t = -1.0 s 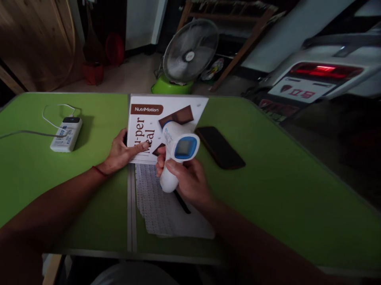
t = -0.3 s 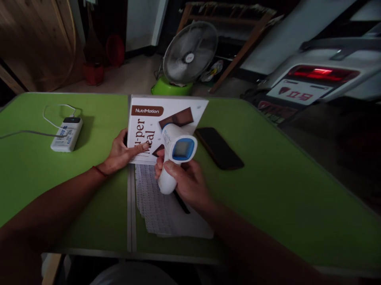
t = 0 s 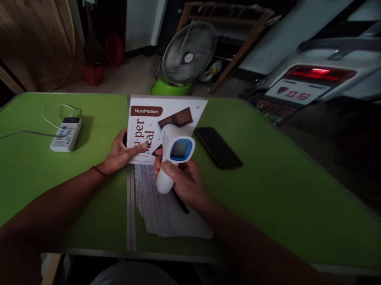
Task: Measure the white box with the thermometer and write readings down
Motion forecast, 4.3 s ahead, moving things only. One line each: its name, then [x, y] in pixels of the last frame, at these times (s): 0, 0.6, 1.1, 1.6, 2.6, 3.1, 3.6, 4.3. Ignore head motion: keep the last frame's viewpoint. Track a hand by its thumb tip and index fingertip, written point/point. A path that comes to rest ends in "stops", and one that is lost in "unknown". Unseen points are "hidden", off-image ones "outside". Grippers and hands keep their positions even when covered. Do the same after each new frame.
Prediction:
white and blue infrared thermometer: [173, 154] [173, 153] [173, 154] [173, 154] [188, 159] [190, 156] stops
black pen: [181, 203] [181, 203] [181, 203] [181, 203] [181, 203] [182, 183] [197, 147] [186, 151]
white NutriMotion box: [161, 126] [160, 126] [159, 125] [160, 124] [151, 120] [151, 120] [156, 115] [156, 115]
left hand: [150, 146]/[137, 135] [151, 145]/[138, 135] [151, 145]/[139, 135] [151, 144]/[138, 133] [137, 141]/[133, 122] [127, 140]/[102, 112] [191, 206]/[189, 213] [179, 231]/[178, 194]
right hand: [156, 159]/[152, 161] [152, 160]/[155, 163] [151, 161]/[154, 163] [153, 164]/[156, 164] [186, 166]/[179, 158] [166, 178]/[155, 172] [183, 164]/[180, 148] [163, 166]/[164, 164]

